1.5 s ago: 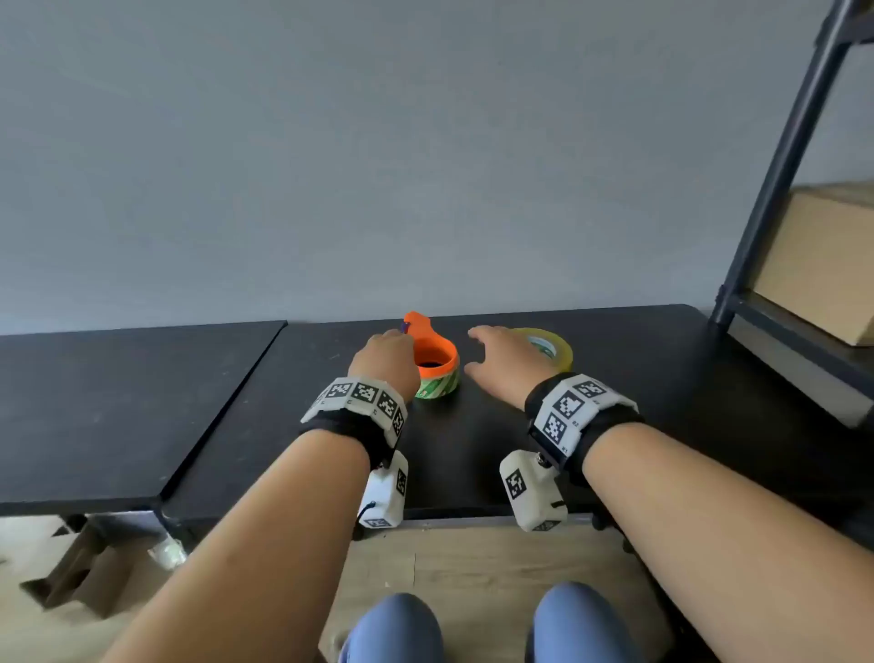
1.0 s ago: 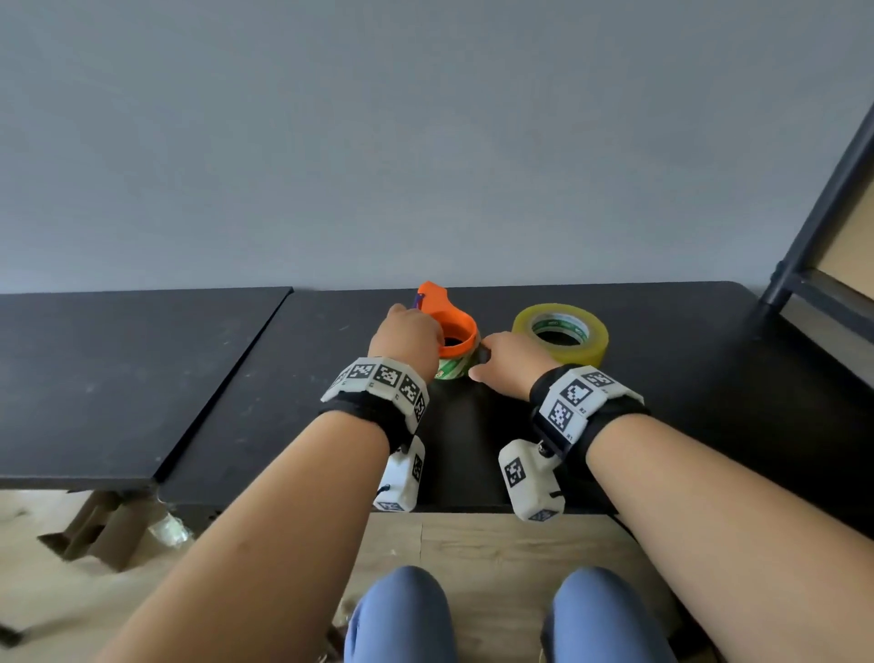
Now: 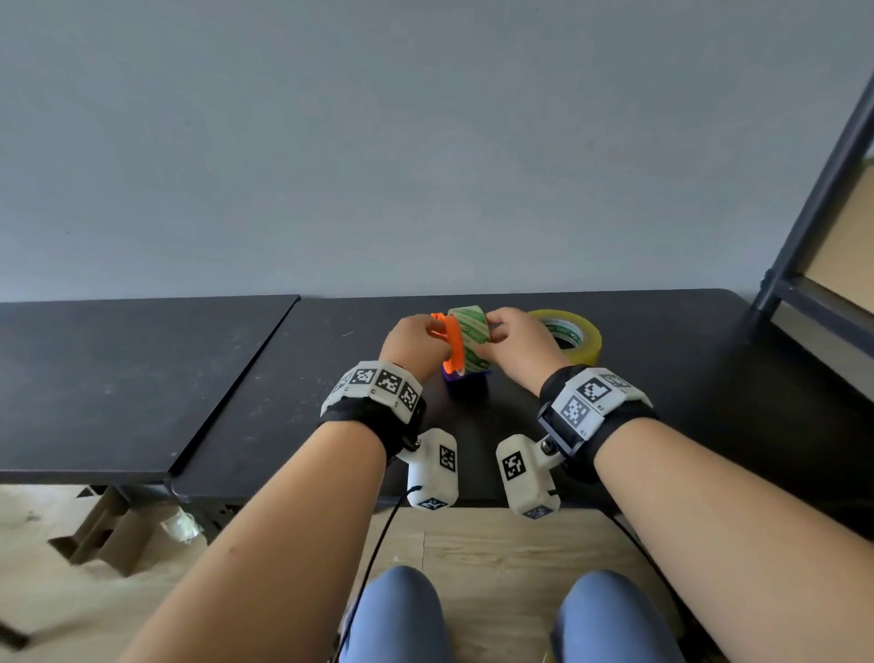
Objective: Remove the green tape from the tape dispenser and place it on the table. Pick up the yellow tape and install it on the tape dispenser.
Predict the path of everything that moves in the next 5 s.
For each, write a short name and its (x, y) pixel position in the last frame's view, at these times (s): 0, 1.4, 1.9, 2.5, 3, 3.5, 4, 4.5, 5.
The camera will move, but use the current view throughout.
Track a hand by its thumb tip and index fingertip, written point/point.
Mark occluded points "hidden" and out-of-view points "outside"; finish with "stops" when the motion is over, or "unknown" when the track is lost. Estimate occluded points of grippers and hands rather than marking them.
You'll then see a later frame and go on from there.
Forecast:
orange and blue tape dispenser: (452, 344) (455, 327) (446, 329) (426, 352) (416, 353) (416, 353) (416, 353) (431, 354) (430, 350)
green patterned tape roll: (471, 336) (482, 324) (494, 313) (469, 322) (566, 302) (649, 358) (679, 366) stops
left hand: (446, 359)/(457, 340) (436, 331)/(441, 336) (416, 340)/(424, 350) (389, 362)/(383, 352) (494, 343)/(494, 315) (576, 349)/(568, 328) (512, 334)/(524, 309) (396, 351)/(410, 336) (419, 355)/(421, 365)
right hand: (474, 344)/(480, 319) (479, 322)/(485, 318) (498, 320)/(503, 308) (486, 342)/(475, 318) (591, 331)/(574, 300) (676, 369)/(655, 354) (616, 337)/(595, 320) (458, 348)/(459, 329) (483, 343)/(468, 327)

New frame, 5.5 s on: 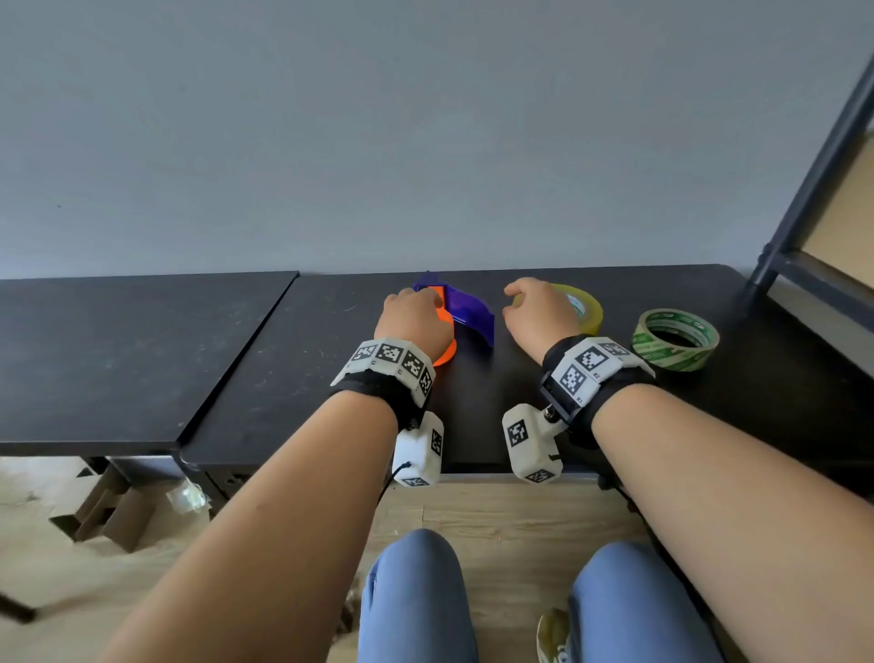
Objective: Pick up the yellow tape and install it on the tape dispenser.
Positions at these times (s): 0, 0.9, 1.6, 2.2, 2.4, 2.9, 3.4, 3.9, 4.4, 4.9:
orange and blue tape dispenser: (453, 320) (428, 323) stops
yellow tape roll: (576, 309) (554, 319) (478, 278) (430, 308) (427, 306) (428, 310) (430, 305) (428, 304) (443, 319) (439, 336)
left hand: (432, 318)/(438, 298) (486, 303)/(484, 284) (444, 267)/(444, 287) (398, 273)/(394, 291) (401, 279)/(392, 305) (407, 308)/(399, 302) (400, 302)/(382, 283) (398, 298)/(390, 275) (412, 312)/(403, 291) (412, 324)/(404, 310)
right hand: (513, 307)/(508, 287) (570, 338)/(548, 325) (472, 296)/(473, 278) (458, 291)/(476, 309) (451, 295)/(469, 311) (455, 296)/(473, 303) (454, 299)/(476, 297) (449, 306)/(469, 304) (474, 319)/(479, 326) (452, 322)/(452, 306)

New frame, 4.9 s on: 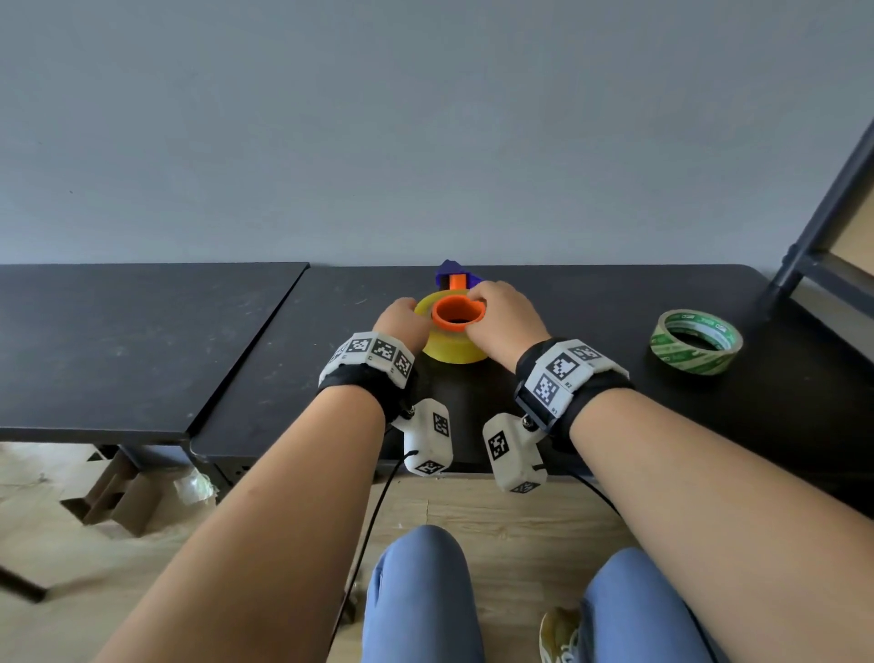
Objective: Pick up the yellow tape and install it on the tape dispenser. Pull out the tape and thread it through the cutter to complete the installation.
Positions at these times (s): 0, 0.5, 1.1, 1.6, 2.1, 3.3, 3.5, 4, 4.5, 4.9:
orange and blue tape dispenser: (457, 305) (462, 299) (515, 247) (531, 206) stops
yellow tape roll: (453, 332) (446, 329) (495, 290) (517, 266) (521, 260) stops
left hand: (425, 319)/(417, 305) (411, 332)/(413, 331) (471, 263)/(484, 277) (513, 257)/(511, 259) (514, 260)/(516, 257) (510, 248)/(513, 261) (514, 253)/(514, 259) (515, 263)/(508, 256) (510, 258)/(510, 255) (513, 263)/(506, 254)
right hand: (467, 318)/(467, 301) (459, 345)/(450, 320) (504, 296)/(498, 281) (529, 244)/(526, 265) (530, 240)/(528, 253) (524, 258)/(522, 263) (528, 256)/(525, 263) (528, 255)/(524, 262) (525, 259)/(514, 264) (526, 256)/(516, 264)

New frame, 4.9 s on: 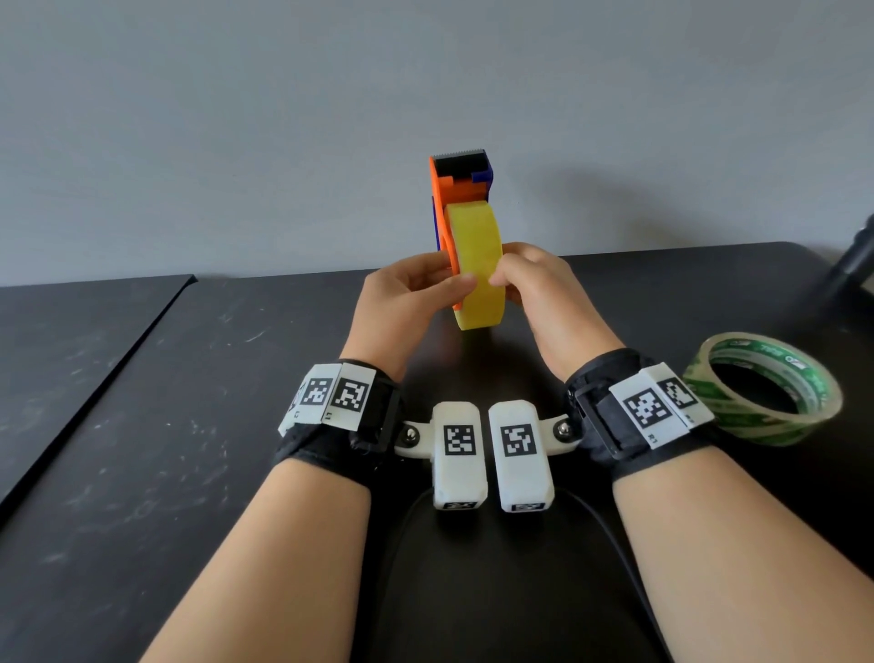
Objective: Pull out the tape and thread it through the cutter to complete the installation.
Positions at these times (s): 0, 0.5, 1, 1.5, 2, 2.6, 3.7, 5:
left hand: (469, 276)/(460, 257) (458, 266)/(461, 258) (469, 270)/(458, 255) (457, 250)/(462, 258) (470, 270)/(467, 251) (451, 244)/(458, 259) (446, 242)/(457, 258) (459, 268)/(457, 249)
right hand: (487, 267)/(473, 276) (485, 269)/(467, 274) (490, 267)/(482, 277) (484, 277)/(464, 274) (485, 263)/(477, 279) (483, 275)/(466, 280) (480, 272)/(458, 269) (480, 266)/(454, 265)

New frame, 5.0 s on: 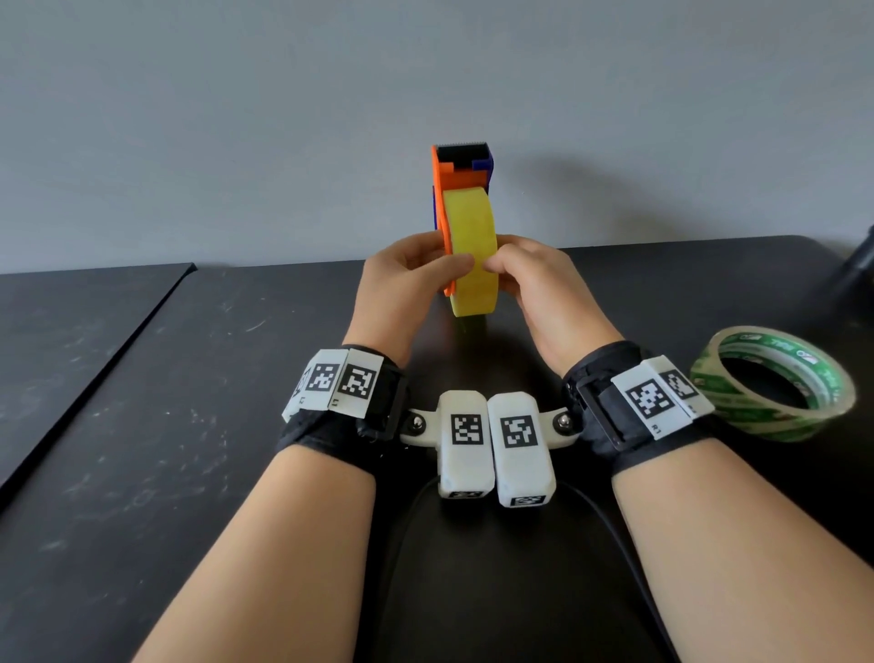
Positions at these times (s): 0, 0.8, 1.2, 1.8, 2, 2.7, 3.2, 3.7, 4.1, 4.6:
left hand: (464, 258)/(462, 238) (458, 233)/(459, 242) (462, 252)/(460, 237) (456, 236)/(459, 239) (450, 235)/(456, 237) (448, 238)/(452, 237) (448, 234)/(450, 234) (458, 241)/(457, 241) (446, 235)/(452, 238) (449, 239)/(454, 248)
right hand: (486, 256)/(460, 254) (483, 267)/(456, 254) (486, 252)/(459, 248) (485, 270)/(456, 247) (483, 272)/(454, 244) (479, 265)/(450, 243) (476, 257)/(451, 239) (509, 223)/(466, 245) (490, 260)/(462, 246) (493, 277)/(468, 254)

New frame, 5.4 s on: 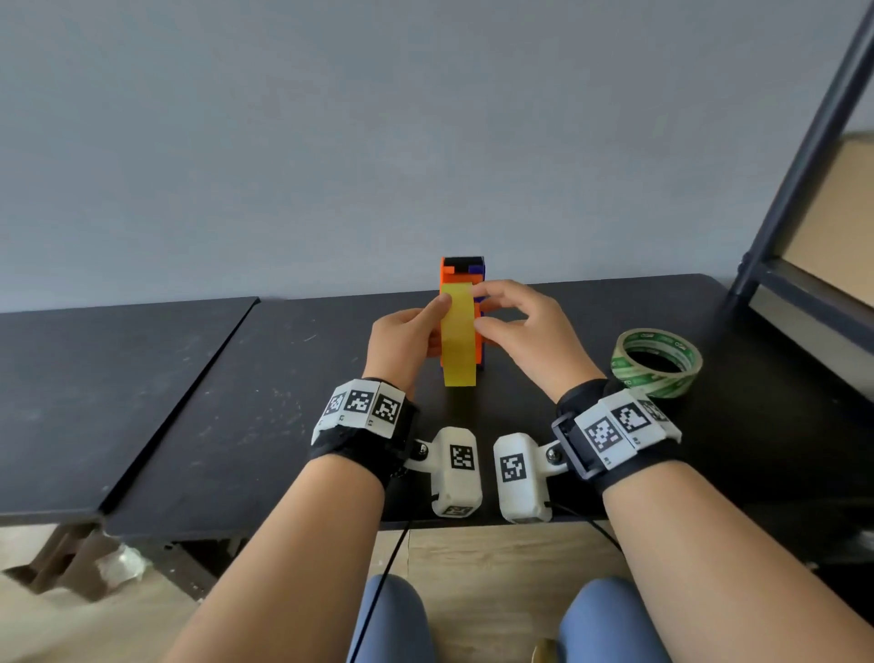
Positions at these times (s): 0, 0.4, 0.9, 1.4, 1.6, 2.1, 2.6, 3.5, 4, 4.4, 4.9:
yellow tape roll: (457, 334) (457, 339) (459, 339) (459, 345) (461, 347) (461, 351) (461, 354) (458, 354) (458, 352) (457, 340) (459, 331)
left hand: (448, 297)/(457, 320) (439, 298)/(459, 326) (460, 359)/(461, 325) (463, 356)/(464, 329) (462, 365)/(465, 340) (455, 372)/(462, 341) (447, 318)/(463, 338) (469, 332)/(473, 338) (462, 308)/(459, 333) (491, 343)/(452, 330) (463, 360)/(451, 317)
right hand: (478, 316)/(469, 290) (466, 318)/(461, 303) (469, 306)/(465, 308) (472, 275)/(466, 283) (476, 272)/(470, 277) (466, 306)/(461, 301) (468, 310)/(467, 309) (472, 287)/(473, 296) (487, 284)/(488, 293) (491, 285)/(480, 291) (484, 291)/(475, 309)

